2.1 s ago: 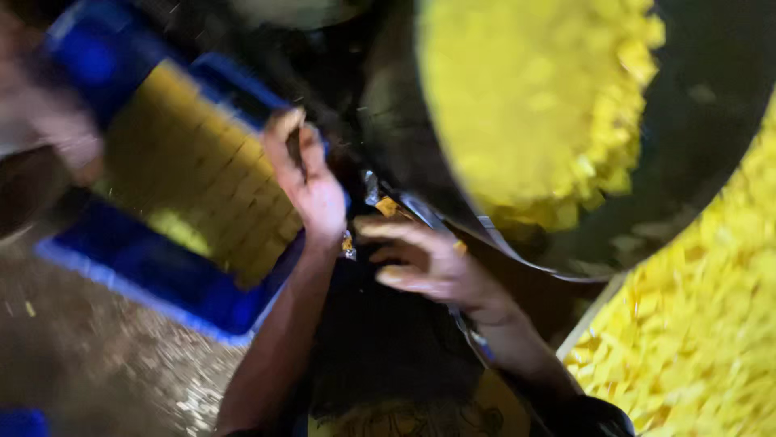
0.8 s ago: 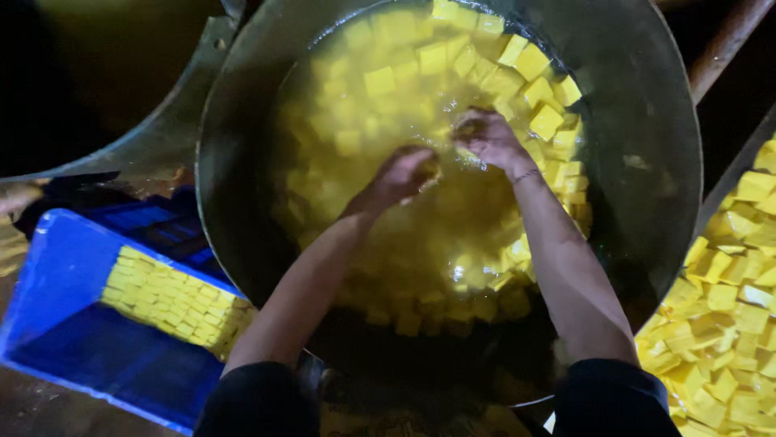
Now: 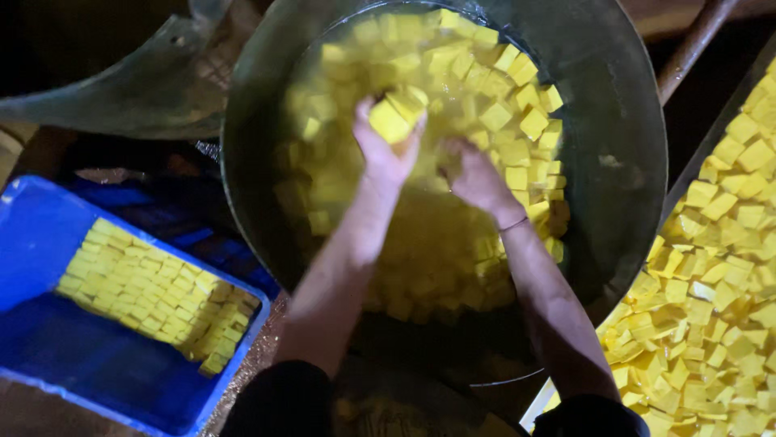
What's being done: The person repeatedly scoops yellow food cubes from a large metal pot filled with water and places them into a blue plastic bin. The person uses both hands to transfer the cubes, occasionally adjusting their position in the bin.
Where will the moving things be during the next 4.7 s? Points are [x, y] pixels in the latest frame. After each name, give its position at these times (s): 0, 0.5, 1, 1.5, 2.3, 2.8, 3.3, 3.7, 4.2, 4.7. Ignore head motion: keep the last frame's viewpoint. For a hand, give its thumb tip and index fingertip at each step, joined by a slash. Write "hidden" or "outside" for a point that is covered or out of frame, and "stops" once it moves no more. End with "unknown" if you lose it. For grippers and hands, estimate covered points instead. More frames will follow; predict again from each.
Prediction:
stack of yellow cubes: [395, 115] [312, 75] [178, 194] [209, 278] [238, 293] hidden hidden hidden hidden hidden
left hand: [370, 88]/[396, 79] [285, 61]/[288, 27] [144, 200]/[147, 167] [195, 254]/[218, 225] [221, 270]/[230, 275] [448, 225]/[461, 196] [426, 245]/[430, 232] [453, 197]/[454, 184] [425, 125]/[446, 126] [406, 113]/[434, 108]
right hand: [440, 163]/[438, 139] [364, 126]/[349, 108] [309, 192]/[313, 176] [191, 323]/[139, 259] [185, 300]/[190, 279] [470, 220]/[476, 208] [456, 213]/[455, 203] [455, 122]/[466, 113] [455, 152]/[453, 143] [449, 173]/[461, 146]

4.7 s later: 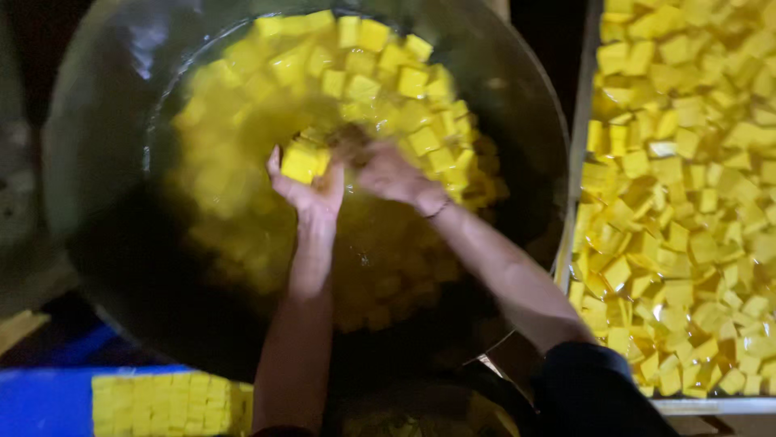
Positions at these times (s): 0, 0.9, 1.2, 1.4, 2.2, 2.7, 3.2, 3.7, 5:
stack of yellow cubes: [304, 159] [91, 319] [161, 341] [213, 358] [233, 428] hidden hidden hidden hidden
left hand: [264, 141]/[287, 121] [51, 355]/[55, 311] [144, 360]/[141, 330] [207, 341]/[205, 316] [206, 429]/[215, 409] [143, 363]/[98, 391] [424, 253]/[419, 237] [379, 157]/[358, 135] [263, 104]/[271, 84]
right hand: [347, 167]/[343, 136] [359, 187]/[359, 164] [269, 312]/[254, 293] [208, 398]/[193, 378] outside [239, 429]/[216, 395] [415, 200]/[410, 191] [341, 76]/[346, 50] [372, 165]/[369, 148]

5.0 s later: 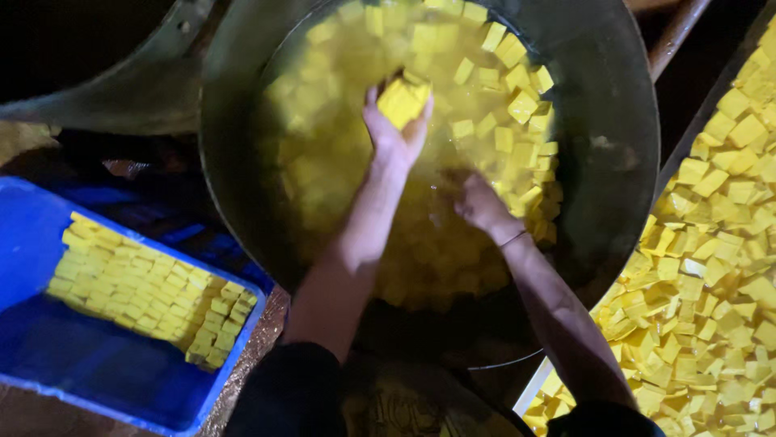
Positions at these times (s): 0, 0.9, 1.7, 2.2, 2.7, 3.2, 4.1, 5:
stack of yellow cubes: [403, 101] [161, 195] [193, 302] [194, 298] hidden hidden hidden hidden
stack of yellow cubes: hidden hidden hidden hidden hidden hidden [377, 86] [332, 62]
left hand: [377, 66]/[394, 54] [109, 210]/[119, 151] [145, 279]/[204, 242] [160, 268]/[201, 262] [188, 198]/[154, 183] [375, 190]/[382, 177] [401, 76]/[404, 59] [298, 24]/[316, 3]
right hand: [436, 169]/[440, 152] [373, 196]/[359, 173] [138, 352]/[139, 305] [122, 313]/[127, 272] [347, 255]/[355, 211] [368, 246]/[365, 218] [431, 79]/[429, 66] [361, 175]/[363, 143]

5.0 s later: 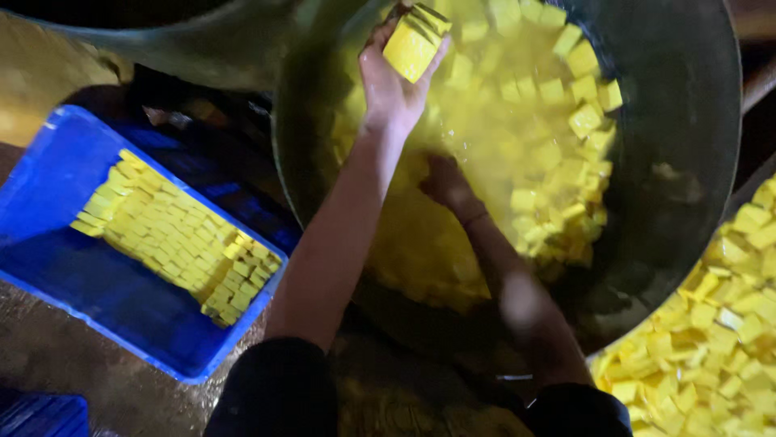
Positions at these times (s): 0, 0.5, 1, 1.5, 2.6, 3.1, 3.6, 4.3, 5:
stack of yellow cubes: [415, 44] [351, 54] [244, 165] [242, 249] hidden hidden hidden hidden hidden
stack of yellow cubes: hidden hidden hidden hidden hidden hidden [474, 116] [481, 102] [472, 83]
left hand: outside [314, 38]/[330, 8] [219, 169]/[229, 131] [224, 220]/[246, 194] [205, 216]/[164, 208] [434, 167]/[435, 160] [481, 115]/[479, 100] [496, 64]/[504, 59] [451, 49]/[469, 39]
right hand: [411, 164]/[421, 132] [352, 145]/[354, 143] [350, 206]/[345, 174] [227, 282]/[187, 233] [273, 302]/[268, 258] [484, 225]/[486, 209] [507, 97]/[510, 95] [518, 121]/[522, 102] [521, 181]/[524, 156]

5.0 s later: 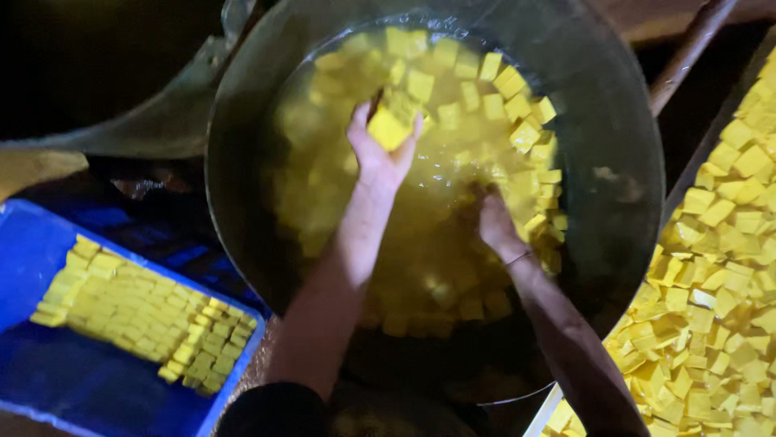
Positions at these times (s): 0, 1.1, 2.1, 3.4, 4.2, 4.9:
stack of yellow cubes: [393, 119] [177, 245] [172, 370] hidden hidden hidden
left hand: [367, 92]/[382, 81] [143, 245]/[153, 216] [166, 348]/[150, 349] [413, 282]/[421, 268] [425, 145]/[435, 136] [410, 136]/[433, 127]
right hand: [464, 197]/[463, 173] [272, 259]/[259, 223] [103, 376]/[128, 332] [459, 207]/[450, 199] [465, 169]/[464, 147] [460, 160]/[460, 140]

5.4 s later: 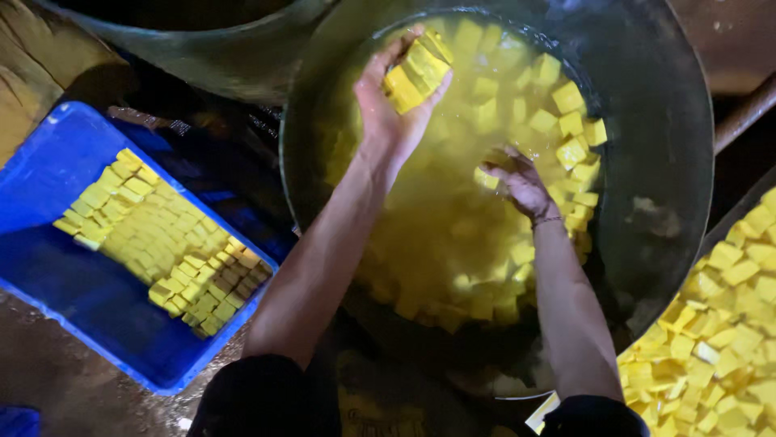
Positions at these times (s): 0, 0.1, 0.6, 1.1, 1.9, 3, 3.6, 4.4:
stack of yellow cubes: [416, 72] [411, 71] [333, 93] [265, 171] [171, 232] hidden hidden hidden
stack of yellow cubes: hidden hidden hidden hidden hidden hidden [455, 223] [503, 178]
left hand: [420, 60]/[421, 32] [411, 60]/[411, 28] [298, 76]/[322, 38] [244, 161]/[250, 128] [140, 240]/[179, 211] [477, 253]/[496, 237] [461, 243]/[463, 229] [509, 142]/[515, 142]
right hand: [485, 168]/[486, 145] [478, 158]/[479, 133] [383, 169]/[378, 149] [333, 215]/[331, 186] [120, 258]/[141, 232] [499, 274]/[504, 261] [510, 215]/[501, 209] [511, 190]/[516, 171]

